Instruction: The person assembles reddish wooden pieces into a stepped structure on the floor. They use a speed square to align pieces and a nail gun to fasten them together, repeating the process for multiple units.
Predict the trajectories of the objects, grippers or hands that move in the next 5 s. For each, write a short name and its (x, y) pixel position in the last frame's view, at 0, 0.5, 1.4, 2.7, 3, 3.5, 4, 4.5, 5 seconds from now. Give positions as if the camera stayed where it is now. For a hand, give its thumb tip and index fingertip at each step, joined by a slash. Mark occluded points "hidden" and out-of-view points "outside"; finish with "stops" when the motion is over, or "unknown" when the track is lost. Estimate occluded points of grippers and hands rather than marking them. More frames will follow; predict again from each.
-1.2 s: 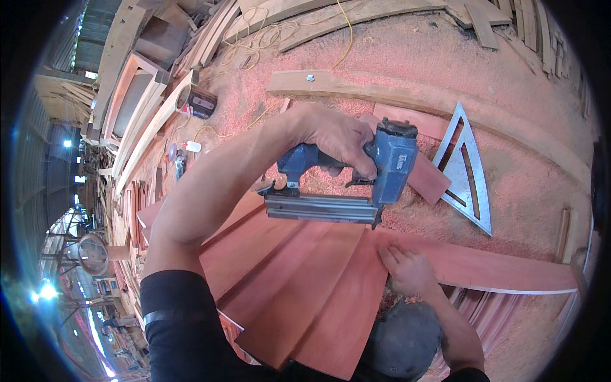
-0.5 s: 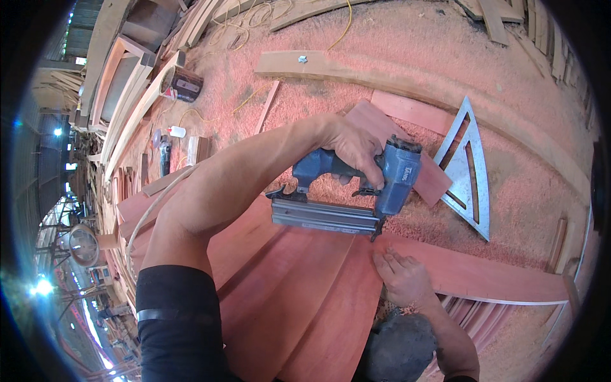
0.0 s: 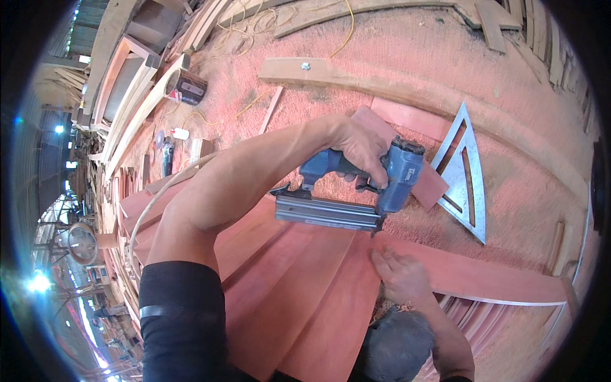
blue pneumatic nail gun: (359, 185) (241, 58) (249, 292) hidden hidden hidden (200, 323) stops
metal triangular speed square: (461, 174) (461, 174) (461, 174) (484, 148) (551, 169) (464, 232) (464, 222) (482, 208) (504, 176)
left hand: (386, 190)/(368, 187) (145, 157)/(150, 106) (236, 281)/(232, 278) (311, 275)/(321, 217) (302, 269)/(322, 212) (305, 261)/(316, 201) (310, 273)/(325, 214) (354, 251)/(352, 226) (335, 306)/(343, 283)
right hand: (383, 275)/(377, 253) (389, 253)/(388, 234) (385, 234)/(395, 215) (519, 160)/(521, 158) (560, 220)/(562, 226) (483, 259)/(485, 255) (477, 256)/(482, 247) (496, 241)/(500, 240) (510, 211)/(512, 219)

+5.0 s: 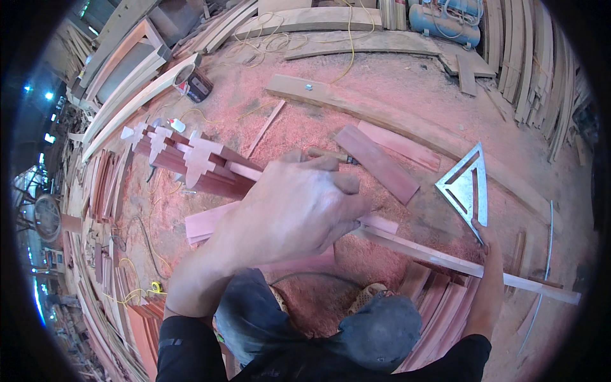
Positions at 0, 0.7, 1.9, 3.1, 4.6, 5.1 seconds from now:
metal triangular speed square: (465, 189) (460, 197) (460, 197) (463, 186) (442, 211) (436, 183)
left hand: (346, 227)/(352, 205) (348, 222)/(354, 203) (354, 189)/(368, 164) (355, 207)/(345, 190) (353, 199)/(348, 185) (353, 205)/(343, 188)
right hand: (471, 223)/(474, 230) (355, 232)/(352, 217) (358, 226)/(357, 213) (453, 225)/(463, 217) (455, 250)/(468, 241) (458, 234)/(464, 232)

